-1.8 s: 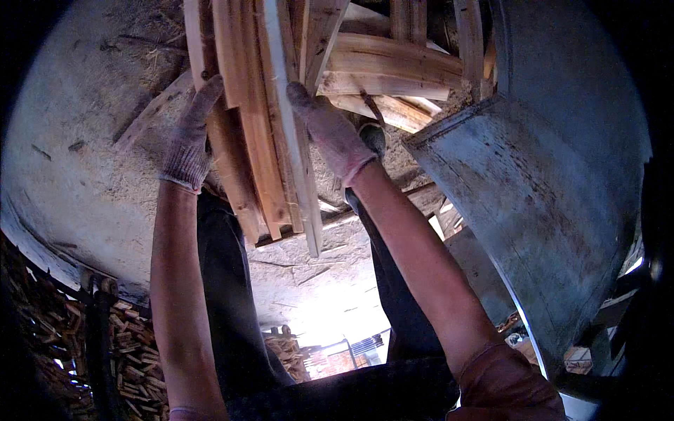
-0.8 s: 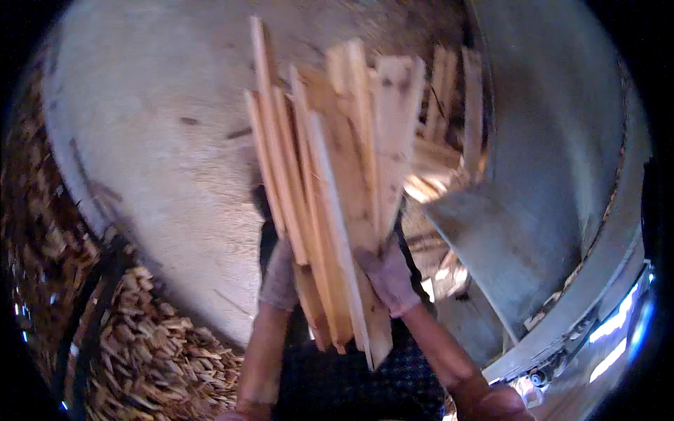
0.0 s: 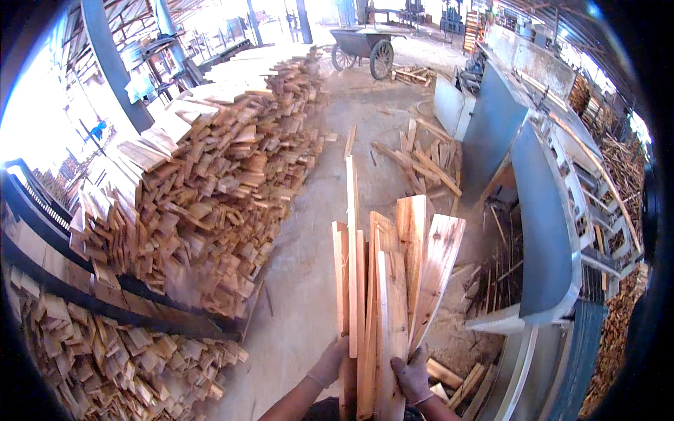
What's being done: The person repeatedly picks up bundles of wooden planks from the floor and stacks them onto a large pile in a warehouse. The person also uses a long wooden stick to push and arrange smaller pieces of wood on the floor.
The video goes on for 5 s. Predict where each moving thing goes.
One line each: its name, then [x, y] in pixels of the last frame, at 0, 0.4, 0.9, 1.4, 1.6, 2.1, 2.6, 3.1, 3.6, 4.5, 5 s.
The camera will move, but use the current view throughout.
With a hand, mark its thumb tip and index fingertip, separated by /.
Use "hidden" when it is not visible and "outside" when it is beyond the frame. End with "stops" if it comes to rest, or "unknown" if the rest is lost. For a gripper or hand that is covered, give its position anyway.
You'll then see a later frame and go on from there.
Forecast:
bundle of wooden planks: [384, 295] [362, 196] [269, 79] [228, 93] [226, 96] [220, 92] [220, 92] [220, 92] [220, 92] hidden hidden
left hand: [350, 335]/[360, 334] [335, 244]/[347, 247] [250, 112]/[266, 109] [215, 81]/[193, 90] [220, 97]/[201, 106] [221, 96]/[204, 101] [219, 92]/[206, 103] [214, 97]/[202, 106] [204, 103]/[196, 100] [256, 106]/[244, 93] [326, 258]/[323, 246]
right hand: [391, 362]/[407, 345] [385, 252]/[397, 240] [288, 91]/[310, 79] [228, 82]/[238, 70] [226, 85]/[234, 77] [253, 72]/[250, 61] [257, 69]/[255, 65] [253, 68]/[253, 63] [255, 75]/[260, 72] [316, 342]/[319, 353] outside

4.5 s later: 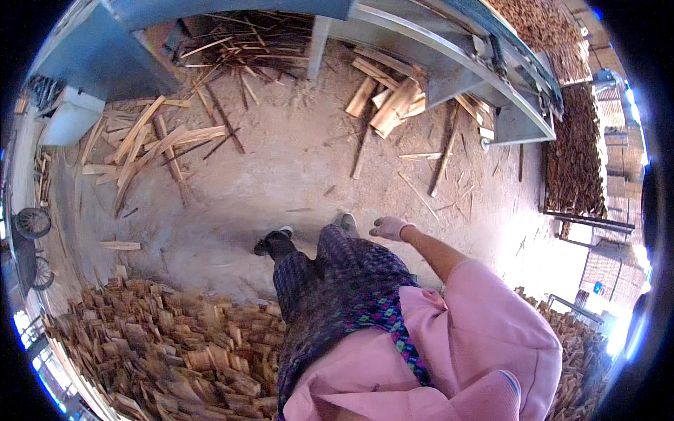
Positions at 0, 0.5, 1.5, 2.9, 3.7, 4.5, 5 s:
bundle of wide wooden planks: [394, 105] [394, 105] [394, 105] [394, 105] [373, 144] [363, 135] [363, 135]
left hand: [147, 397]/[144, 416] [273, 247]/[257, 253] [378, 237]/[370, 242] [395, 119]/[397, 123] [348, 140]/[347, 141] [391, 125]/[384, 117] [416, 148]/[412, 152]
right hand: [371, 232]/[377, 225] [450, 207]/[453, 204] [476, 146]/[474, 145] [393, 85]/[394, 79] [374, 133]/[374, 132] [394, 99]/[389, 94] [378, 89]/[384, 91]

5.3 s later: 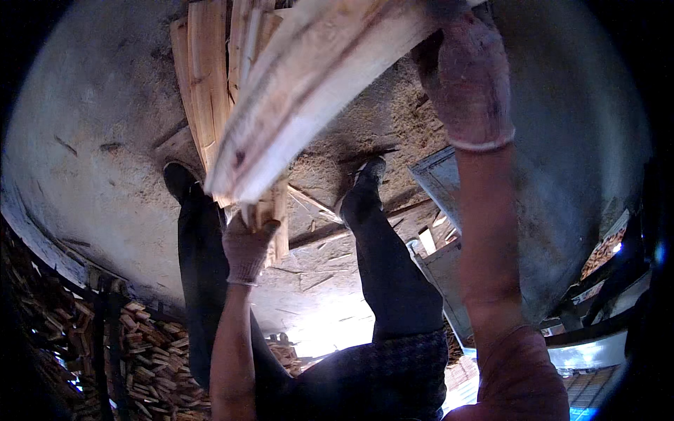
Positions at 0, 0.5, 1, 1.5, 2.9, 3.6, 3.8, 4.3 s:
bundle of wide wooden planks: [211, 89] [217, 89] [236, 74] [236, 74] [273, 156] [236, 113] [229, 116] [229, 120]
pale wide wooden plank: [311, 79] [249, 73] [249, 73] [249, 73] hidden hidden hidden hidden
narrow wooden plank: [464, 70] [464, 70] [464, 70] [464, 70] [464, 70] [471, 42] [456, 36] [446, 56]
left hand: [274, 224]/[259, 217] [233, 174]/[191, 160] [254, 124]/[211, 102] [292, 133]/[268, 101] [241, 129]/[230, 105] [207, 126]/[206, 101] [206, 119]/[199, 116] [170, 128]/[161, 128]
right hand: [386, 53]/[391, 33] [303, 54]/[293, 32] [390, 72]/[417, 48] [422, 65]/[448, 63] [224, 89]/[230, 48] [458, 59]/[472, 52] [449, 53]/[467, 40] [434, 66]/[443, 64]

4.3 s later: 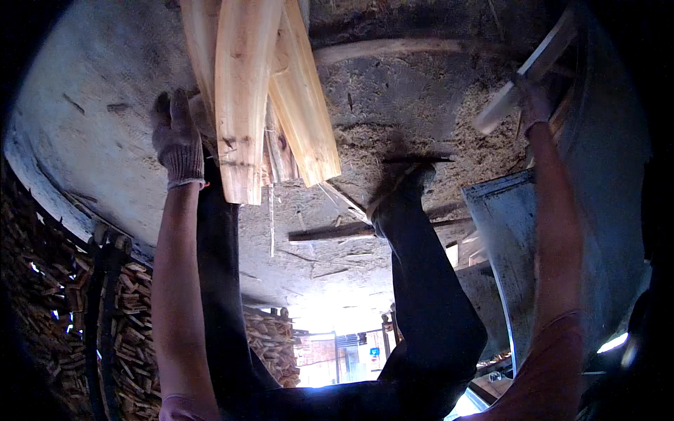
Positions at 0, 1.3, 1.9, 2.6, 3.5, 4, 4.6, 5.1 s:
bundle of wide wooden planks: [258, 89] [284, 200] hidden hidden hidden hidden hidden hidden
left hand: [181, 94]/[173, 91] [239, 271]/[251, 242] unknown
right hand: [511, 78]/[519, 78] [350, 262]/[366, 226] unknown

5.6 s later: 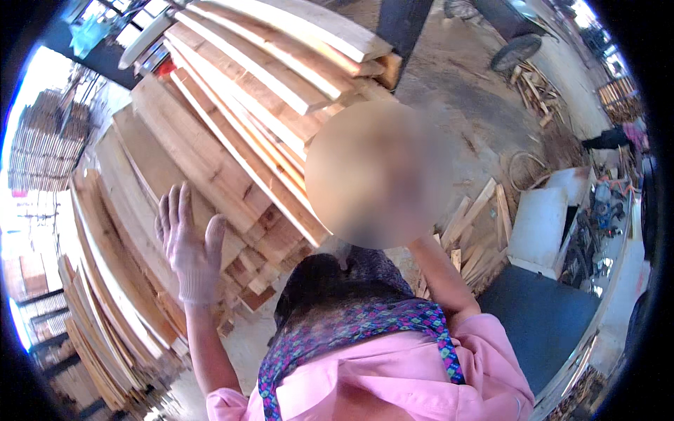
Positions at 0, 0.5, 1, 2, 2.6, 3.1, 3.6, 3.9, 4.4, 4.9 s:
left hand: [222, 216]/[186, 188] [220, 227]/[179, 201] [231, 334]/[208, 324] [212, 313]/[185, 300] [309, 344]/[320, 335] [331, 348]/[335, 342] [302, 401]/[303, 397] [286, 414]/[290, 409] outside outside
right hand: [388, 186]/[412, 138] [355, 192]/[390, 136] [240, 318]/[230, 286] [354, 376]/[356, 375] [291, 391]/[287, 386] [249, 373]/[248, 368] [227, 402]/[225, 396] [223, 384]/[222, 375] [214, 404]/[215, 397] [181, 405]/[180, 400]

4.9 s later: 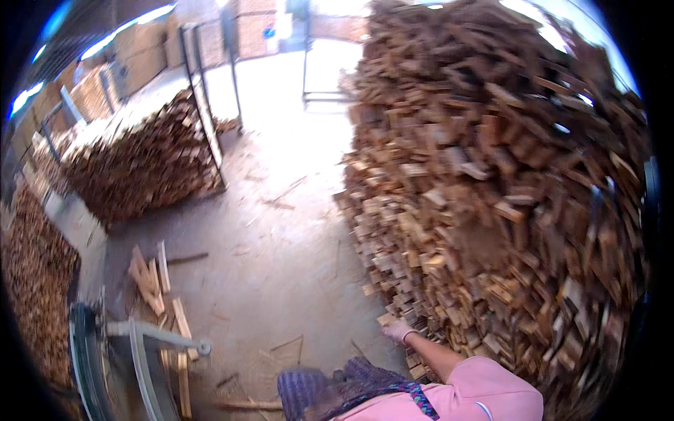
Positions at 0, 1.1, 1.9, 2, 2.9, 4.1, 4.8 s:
left hand: [289, 392]/[289, 393] [218, 319]/[219, 325] [146, 251]/[151, 259] [141, 245]/[145, 253] [145, 237]/[150, 243] [94, 294]/[95, 298] [82, 367]/[86, 368]
right hand: [382, 329]/[386, 329] [280, 231]/[284, 235] [193, 186]/[198, 189] [200, 187]/[203, 188] [124, 208]/[125, 210] [72, 278]/[75, 277] [63, 329]/[65, 329]

